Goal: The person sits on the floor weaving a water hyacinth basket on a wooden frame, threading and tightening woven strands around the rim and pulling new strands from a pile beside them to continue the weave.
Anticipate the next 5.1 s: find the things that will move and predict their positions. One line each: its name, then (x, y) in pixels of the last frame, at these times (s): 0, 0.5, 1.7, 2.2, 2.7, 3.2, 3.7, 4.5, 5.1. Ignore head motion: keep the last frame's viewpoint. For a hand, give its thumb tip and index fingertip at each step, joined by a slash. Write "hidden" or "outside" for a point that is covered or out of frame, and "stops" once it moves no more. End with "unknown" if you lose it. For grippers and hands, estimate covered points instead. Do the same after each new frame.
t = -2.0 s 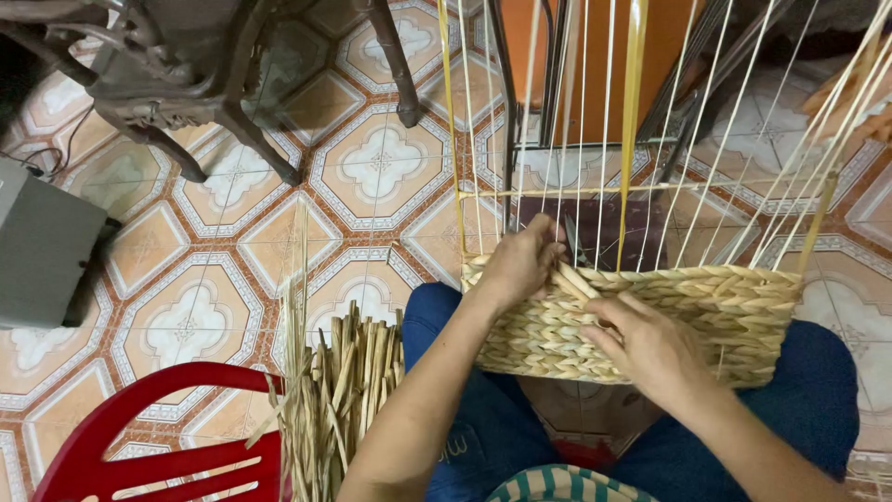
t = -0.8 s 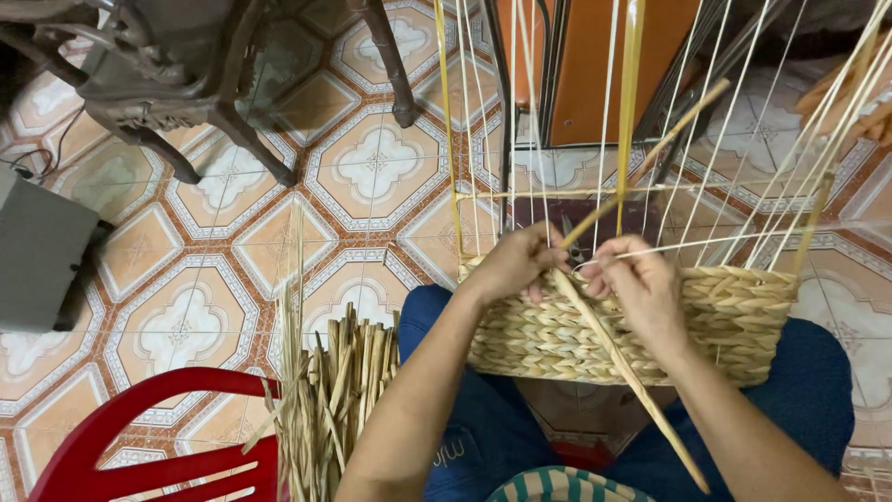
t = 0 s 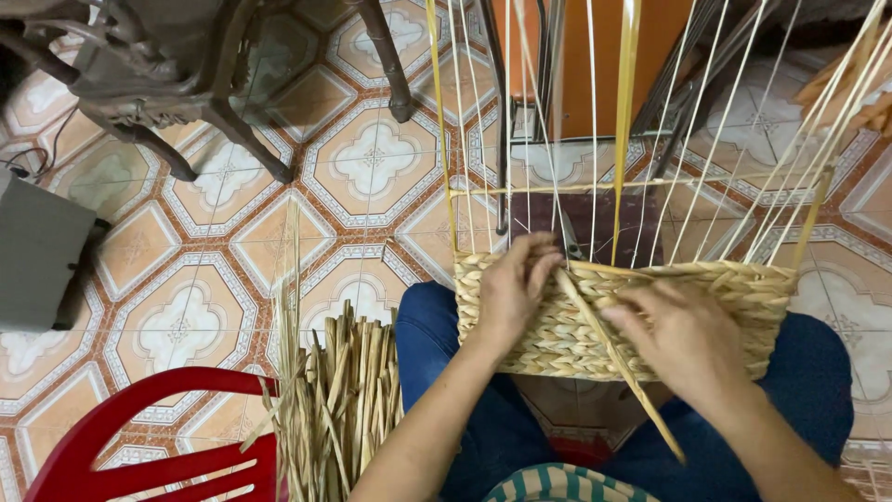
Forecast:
left hand: (554, 259)/(551, 241) (576, 257)/(581, 251) (597, 256)/(604, 253) (613, 293)/(606, 272) (592, 245)/(588, 257) (609, 263)/(612, 253) (443, 261)/(438, 242) (457, 270)/(472, 267) (479, 271)/(486, 259)
right hand: (607, 316)/(621, 294) (595, 341)/(612, 339) (653, 292)/(669, 293) (655, 292)/(663, 288) (638, 239)/(627, 225) (640, 251)/(635, 237) (729, 285)/(726, 284) (751, 281)/(751, 284) (735, 290)/(738, 291)

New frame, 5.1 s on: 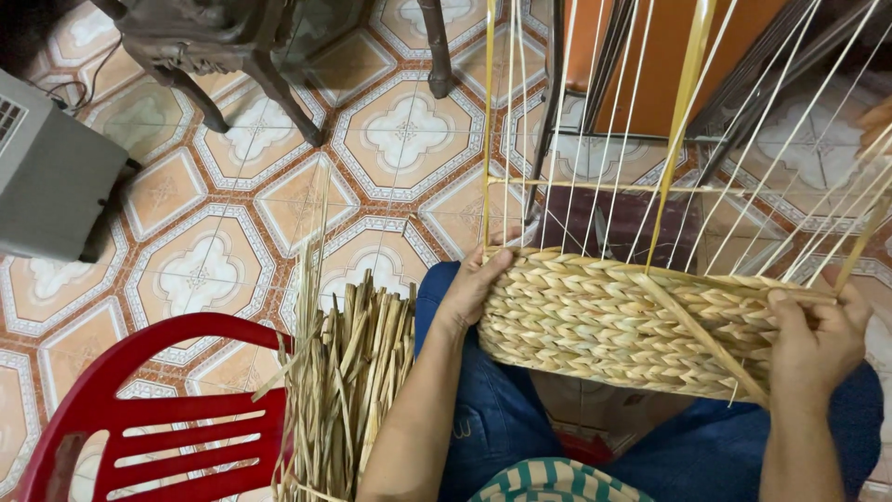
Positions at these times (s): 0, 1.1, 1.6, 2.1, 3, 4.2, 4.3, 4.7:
woven water hyacinth basket on frame: (644, 318) (644, 313) (652, 320) (659, 327) (650, 322) stops
dried water hyacinth strand: hidden hidden hidden (379, 273) hidden (858, 409) (849, 397) (866, 396)
left hand: (514, 252)/(522, 242) (493, 263)/(502, 261) (363, 335)/(344, 327) (369, 287)/(371, 285) (644, 280)/(645, 267) (633, 250)/(633, 263) (637, 255)/(637, 263) (666, 300)/(678, 268)

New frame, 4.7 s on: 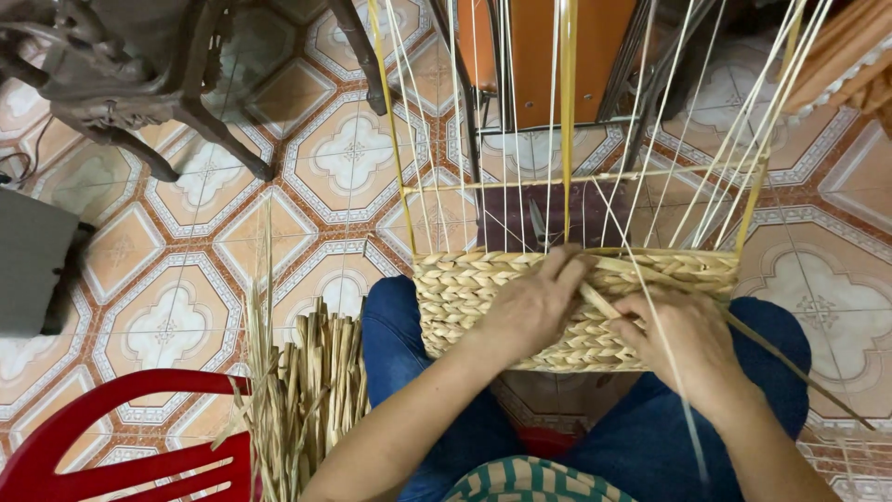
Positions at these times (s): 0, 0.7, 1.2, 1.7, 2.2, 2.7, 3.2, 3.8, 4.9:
dried water hyacinth strand: (764, 346) (611, 239) (649, 331) (682, 363) (701, 289) (719, 217) (725, 296) (629, 267) (640, 299)
left hand: (583, 286)/(589, 255) (571, 265)/(578, 269) (569, 261)/(580, 255) (591, 255)/(601, 253) (583, 252)/(587, 254) (590, 264)/(584, 265) (597, 260)/(598, 267) (608, 263)/(613, 266) (607, 263)/(607, 269)
right hand: (622, 317)/(627, 305) (594, 257)/(586, 251) (624, 243)/(614, 242) (662, 295)/(677, 305) (636, 314)/(632, 294) (627, 270)/(619, 256) (664, 257)/(653, 258) (643, 283)/(654, 273) (653, 254)/(658, 229)

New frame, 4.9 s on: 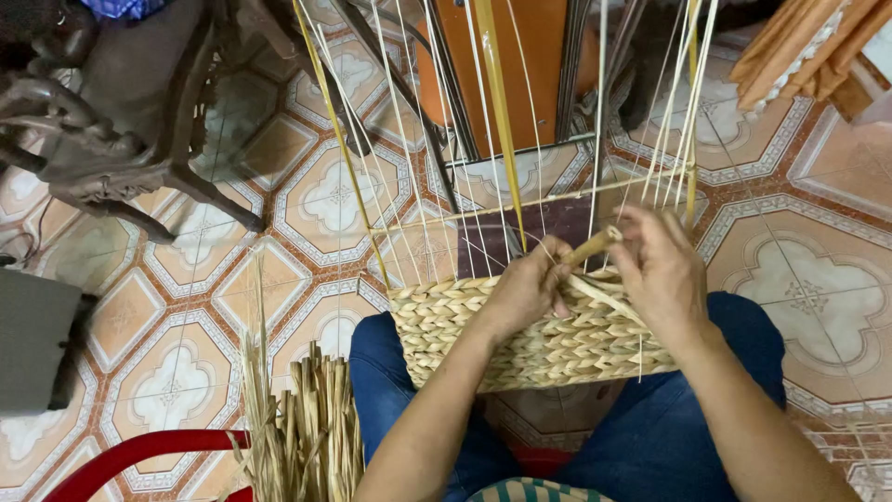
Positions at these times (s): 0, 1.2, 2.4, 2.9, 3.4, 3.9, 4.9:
dried water hyacinth strand: (606, 297) (659, 370) (625, 245) (621, 270) (790, 329) (634, 286) (648, 286)
left hand: (570, 267)/(572, 272) (584, 259)/(577, 245) (603, 258)/(597, 257) (603, 259)/(608, 262) (597, 258)/(600, 256) (607, 267)/(609, 266) (581, 296)/(583, 285)
right hand: (613, 252)/(614, 228) (625, 299)/(649, 282) (640, 269)/(621, 264) (629, 275)/(651, 277) (642, 308)/(644, 301) (640, 256)/(633, 250) (683, 268)/(697, 267)

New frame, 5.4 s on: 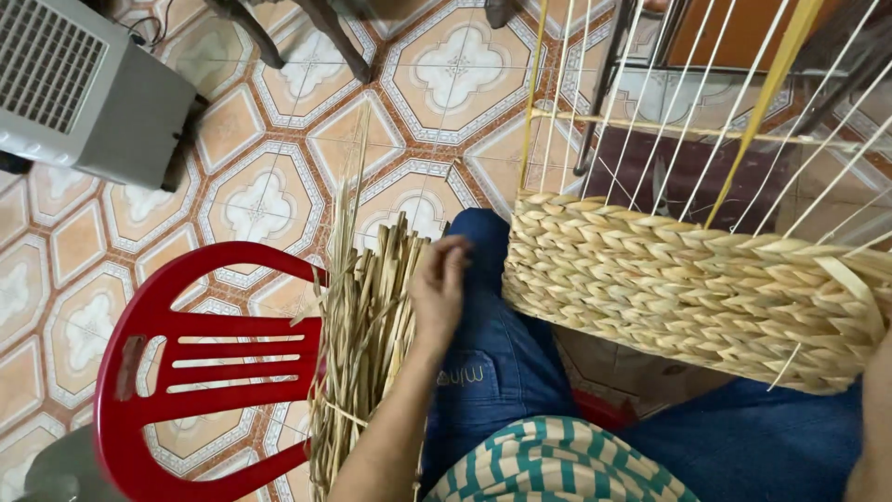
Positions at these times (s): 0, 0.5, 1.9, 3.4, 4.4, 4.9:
woven water hyacinth basket on frame: (676, 280) (683, 279) (663, 285) (652, 288) stops
dried water hyacinth strand: hidden hidden outside outside (877, 407) (858, 354)
left hand: (458, 250)/(462, 241) (403, 262)/(394, 270) (812, 256)/(816, 239) (816, 259)/(817, 248) (821, 258)/(807, 265) (852, 251)/(846, 249)

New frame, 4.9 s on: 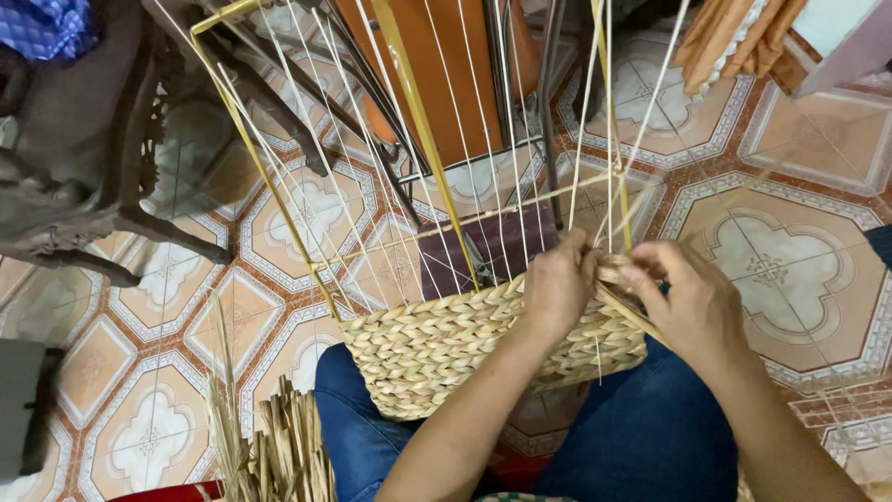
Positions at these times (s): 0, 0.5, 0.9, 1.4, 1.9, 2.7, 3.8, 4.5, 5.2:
dried water hyacinth strand: (638, 318) (603, 268) (791, 304) (715, 181) (704, 220) (672, 279) (645, 270) (693, 281) (748, 235)
left hand: (594, 249)/(594, 248) (592, 243)/(595, 248) (615, 269)/(604, 268) (592, 264)/(596, 260) (594, 259)/(595, 266) (603, 255)/(587, 235) (607, 243)/(599, 244) (628, 260)/(621, 254) (618, 250)/(610, 245)
right hand: (622, 272)/(629, 255) (620, 286)/(622, 268) (626, 274)/(627, 258) (633, 242)/(626, 229) (629, 252)/(618, 243) (701, 266)/(711, 265) (641, 223)/(631, 209) (732, 217)/(725, 216) (629, 260)/(634, 248)

